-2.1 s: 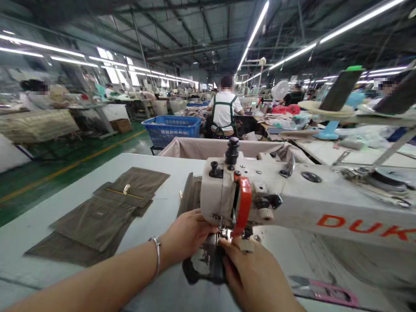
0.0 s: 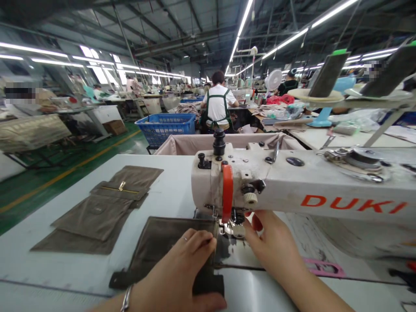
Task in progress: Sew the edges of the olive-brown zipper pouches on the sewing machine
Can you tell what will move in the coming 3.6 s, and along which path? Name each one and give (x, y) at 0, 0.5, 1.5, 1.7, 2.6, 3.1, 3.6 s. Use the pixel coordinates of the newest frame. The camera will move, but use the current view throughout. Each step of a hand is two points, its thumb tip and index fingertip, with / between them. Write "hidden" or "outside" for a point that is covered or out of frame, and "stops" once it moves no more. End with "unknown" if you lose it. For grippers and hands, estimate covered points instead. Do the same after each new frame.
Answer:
olive-brown zipper pouch: (170, 251) (173, 257) (178, 241) (178, 231) (181, 215) (179, 214) (178, 209)
left hand: (218, 302)/(218, 245) (205, 291)/(219, 267) (211, 275)/(226, 263) (212, 260)/(225, 251) (212, 244)/(218, 244) (212, 240)/(219, 241) (213, 229)/(218, 230)
right hand: (247, 221)/(246, 219) (241, 247)/(233, 255) (236, 258)/(217, 247) (235, 255)/(215, 238) (231, 242)/(231, 246) (228, 248)/(221, 247) (230, 236)/(220, 232)

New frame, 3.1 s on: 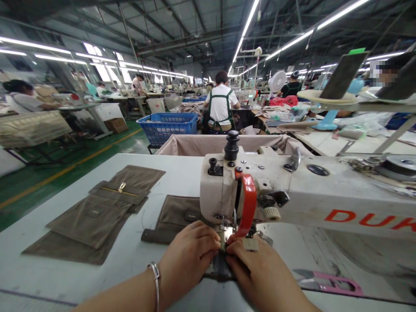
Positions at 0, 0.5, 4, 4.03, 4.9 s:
olive-brown zipper pouch: (94, 214) (94, 214) (148, 269) (155, 269) outside
left hand: (216, 248)/(224, 249) (217, 236)/(223, 237) (149, 288)/(161, 255) (155, 290)/(164, 253) unknown
right hand: (234, 257)/(226, 256) (236, 244)/(225, 240) (207, 300)/(204, 278) (205, 302)/(202, 279) outside

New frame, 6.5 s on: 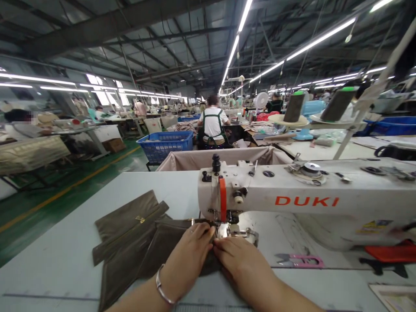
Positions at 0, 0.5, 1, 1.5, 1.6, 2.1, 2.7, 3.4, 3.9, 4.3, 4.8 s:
olive-brown zipper pouch: (174, 247) (176, 242) (178, 241) (176, 239) (176, 239) (177, 239) (182, 243) (184, 242) (184, 236) (184, 228) (185, 225)
left hand: (210, 242)/(220, 234) (213, 244)/(222, 241) (207, 248)/(219, 242) (209, 245)/(221, 239) (209, 244)/(222, 236) (209, 244)/(222, 238) (215, 277)/(222, 242) (207, 261)/(222, 253) (210, 258)/(226, 248) (212, 249)/(223, 242) (208, 225)/(209, 229)
right hand: (220, 260)/(212, 250) (218, 265)/(213, 254) (218, 260)/(213, 254) (218, 260)/(214, 254) (218, 261)/(213, 253) (216, 266)/(212, 257) (240, 242)/(241, 236) (219, 274)/(222, 280) (225, 269)/(218, 274) (226, 265)/(217, 260) (234, 255)/(232, 262)

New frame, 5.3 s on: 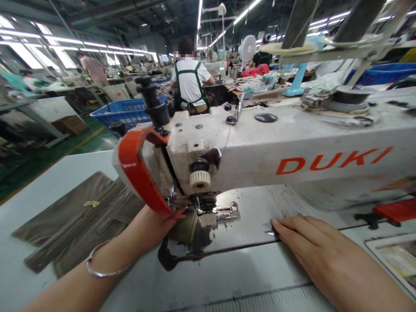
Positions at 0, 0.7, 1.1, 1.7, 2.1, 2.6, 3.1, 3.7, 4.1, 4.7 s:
olive-brown zipper pouch: (153, 217) (151, 214) (151, 217) (163, 216) (154, 216) (149, 218) (146, 228) (145, 224) (148, 219) (150, 213)
pink thread snips: (281, 231) hidden hidden hidden (265, 205) stops
left hand: (181, 208)/(189, 198) (181, 207)/(191, 201) (182, 209)/(189, 205) (152, 188)/(161, 177) unknown
right hand: (311, 250)/(276, 230) (217, 208)/(212, 210) (215, 209)/(209, 214) (239, 211)/(229, 203) (197, 252)/(184, 242) (215, 241)/(206, 248) (205, 234)/(196, 238) (210, 248)/(198, 253) (208, 246)/(199, 249) (212, 241)/(198, 240)

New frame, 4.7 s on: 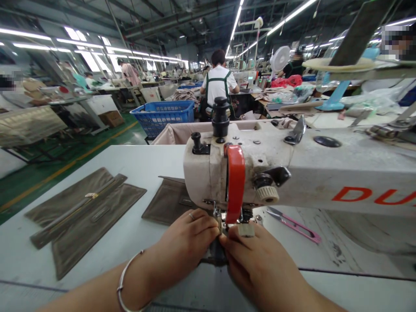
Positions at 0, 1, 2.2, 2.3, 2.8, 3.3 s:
olive-brown zipper pouch: (179, 208) (179, 198) (176, 276) (177, 275) (185, 277) (189, 272)
left hand: (217, 237)/(223, 236) (214, 220)/(220, 222) (199, 235)/(216, 238) (201, 235)/(217, 238) (213, 238)/(222, 243) (177, 253)/(177, 214)
right hand: (233, 250)/(220, 245) (230, 246)/(219, 231) (226, 256)/(210, 234) (222, 260)/(209, 236) (229, 256)/(214, 239) (234, 268)/(211, 256)

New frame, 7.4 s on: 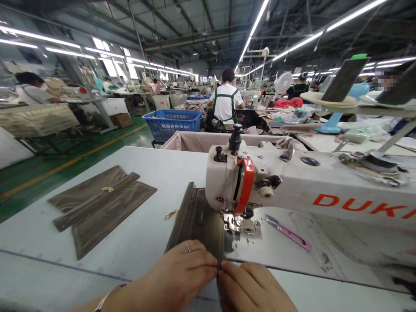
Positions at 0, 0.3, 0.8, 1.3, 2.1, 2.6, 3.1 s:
olive-brown zipper pouch: (198, 230) (198, 215) (196, 197) (195, 192) (179, 249) (182, 234) (185, 211)
left hand: (211, 277)/(224, 281) (212, 255)/(224, 260) (214, 228)/(224, 232) (214, 216)/(221, 222) (222, 293)/(224, 269) (218, 268)/(229, 253) (218, 238)/(226, 230)
right hand: (229, 281)/(219, 271) (229, 274)/(218, 258) (233, 249)/(220, 233) (232, 241)/(222, 230) (237, 256)/(220, 255) (238, 252)/(220, 242) (238, 247)/(221, 227)

